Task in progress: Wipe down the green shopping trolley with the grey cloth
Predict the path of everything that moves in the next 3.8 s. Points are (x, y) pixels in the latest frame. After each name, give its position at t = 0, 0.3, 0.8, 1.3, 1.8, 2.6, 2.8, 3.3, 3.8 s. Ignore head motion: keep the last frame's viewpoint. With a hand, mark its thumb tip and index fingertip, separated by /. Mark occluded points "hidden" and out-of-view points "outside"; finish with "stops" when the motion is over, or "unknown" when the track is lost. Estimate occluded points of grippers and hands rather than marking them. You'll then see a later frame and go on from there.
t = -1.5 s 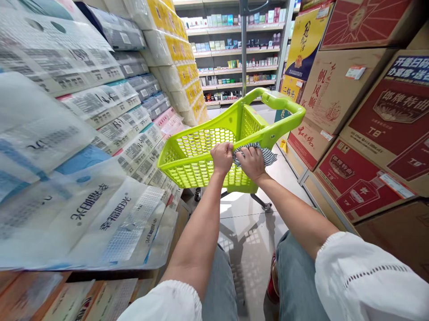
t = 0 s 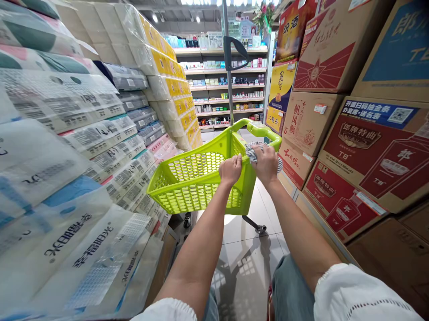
grey striped cloth: (261, 157) (263, 157) (269, 161) (257, 184) (260, 167) (259, 177) (260, 188) (261, 182) (268, 158)
left hand: (241, 156)/(240, 164) (241, 157)/(239, 166) (241, 159)/(238, 169) (242, 158)/(242, 166) (243, 159)/(244, 166) (246, 157)/(246, 165) (245, 156)/(245, 164) (247, 155)/(246, 164) (253, 151)/(254, 157)
right hand: (255, 156)/(254, 147) (253, 158)/(254, 149) (260, 164)/(261, 154) (246, 189)/(243, 183) (252, 170)/(250, 163) (251, 181)/(248, 176) (250, 191)/(245, 189) (251, 185)/(247, 179) (260, 160)/(260, 150)

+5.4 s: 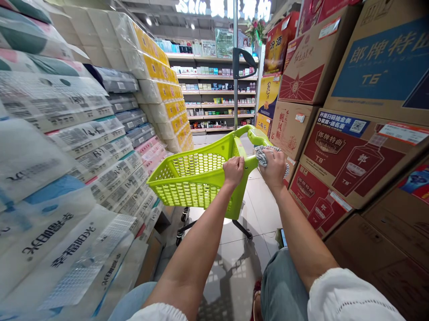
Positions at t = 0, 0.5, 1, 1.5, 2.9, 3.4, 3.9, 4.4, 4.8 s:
green shopping trolley: (210, 176) (210, 170) (210, 171) (208, 172) (198, 182) (200, 177) (199, 180) (201, 183) (203, 183)
grey striped cloth: (268, 158) (263, 159) (241, 160) (226, 166) (210, 167) (217, 158) (221, 162) (235, 161) (237, 161)
left hand: (243, 157)/(244, 164) (232, 159)/(234, 164) (232, 156)/(234, 169) (219, 158)/(221, 170) (185, 167)/(183, 178) (205, 159)/(204, 168) (195, 162)/(194, 171) (190, 162)/(190, 173) (189, 162)/(188, 172)
right hand: (261, 160)/(261, 151) (261, 161)/(260, 152) (242, 163)/(239, 153) (224, 171)/(223, 159) (209, 172)/(206, 161) (206, 156)/(208, 152) (203, 157)/(207, 153) (215, 154)/(218, 151) (216, 155)/(219, 152)

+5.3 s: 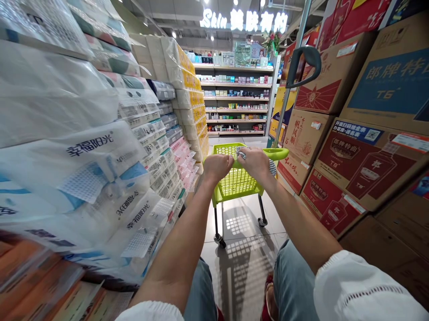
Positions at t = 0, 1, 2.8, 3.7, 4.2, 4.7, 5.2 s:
green shopping trolley: (238, 173) (231, 171) (223, 172) (231, 171) (232, 171) (239, 173) (241, 172)
grey striped cloth: (255, 160) (262, 152) (253, 157) (257, 160) (263, 159) (254, 163) (250, 163)
left hand: (232, 155)/(227, 165) (239, 150)/(235, 157) (249, 149)/(245, 161) (243, 158)/(237, 167) (237, 158)/(232, 167) (247, 158)/(242, 169) (242, 158)/(237, 168)
right hand: (240, 155)/(241, 152) (260, 153)/(260, 148) (250, 156)/(248, 151) (258, 163)/(252, 157) (264, 152)/(260, 147) (254, 165)/(249, 156) (250, 168)/(248, 158)

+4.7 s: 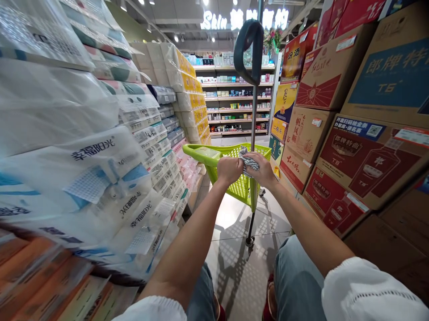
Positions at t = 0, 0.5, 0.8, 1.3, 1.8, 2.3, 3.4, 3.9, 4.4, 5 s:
green shopping trolley: (235, 173) (237, 172) (237, 172) (237, 172) (240, 171) (245, 171) (252, 165) (249, 166) (249, 169) (250, 170)
grey striped cloth: (249, 162) (246, 162) (242, 162) (243, 160) (242, 164) (238, 156) (234, 140) (230, 112) (232, 124) (234, 151)
left hand: (243, 158)/(238, 169) (237, 158)/(233, 168) (237, 158)/(233, 167) (235, 159)/(233, 167) (226, 159)/(225, 168) (233, 162)/(230, 165) (228, 121)/(228, 132) (227, 123)/(230, 133) (227, 132)/(231, 141) (227, 153)/(226, 160)
right hand: (249, 165)/(244, 156) (246, 168)/(243, 158) (242, 168)/(240, 157) (241, 169)/(239, 159) (241, 171)/(240, 158) (237, 164)/(234, 153) (234, 140)/(236, 131) (228, 99)/(228, 97) (230, 114)/(231, 112) (232, 141)/(232, 139)

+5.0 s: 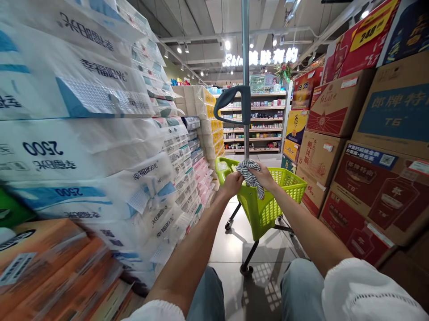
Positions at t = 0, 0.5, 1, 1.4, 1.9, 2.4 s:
grey striped cloth: (250, 175) (247, 172) (248, 169) (245, 186) (244, 184) (253, 184)
left hand: (244, 175)/(243, 182) (242, 175)/(243, 181) (241, 174)/(242, 182) (239, 174)/(242, 174) (238, 184)/(236, 186) (238, 179)/(235, 186)
right hand: (249, 167)/(248, 164) (247, 165)/(247, 160) (247, 162)/(248, 157) (247, 184)/(245, 178) (239, 193)/(240, 182) (249, 189)/(251, 181)

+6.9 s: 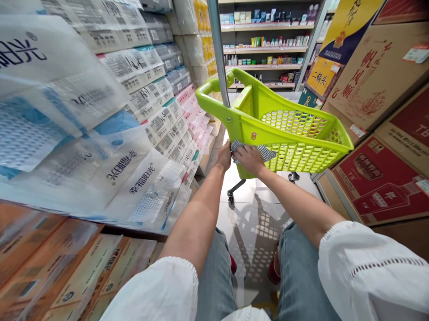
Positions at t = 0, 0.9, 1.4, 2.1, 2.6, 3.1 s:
green shopping trolley: hidden hidden (275, 133) (276, 132) (282, 131) (285, 128)
grey striped cloth: (258, 152) (259, 158) (255, 149) (257, 145) (277, 144) (289, 143)
right hand: (237, 156)/(235, 154) (237, 161)/(237, 162) (235, 152)/(234, 150) (236, 147)/(235, 144) (254, 142)/(251, 136) (273, 141)/(271, 137)

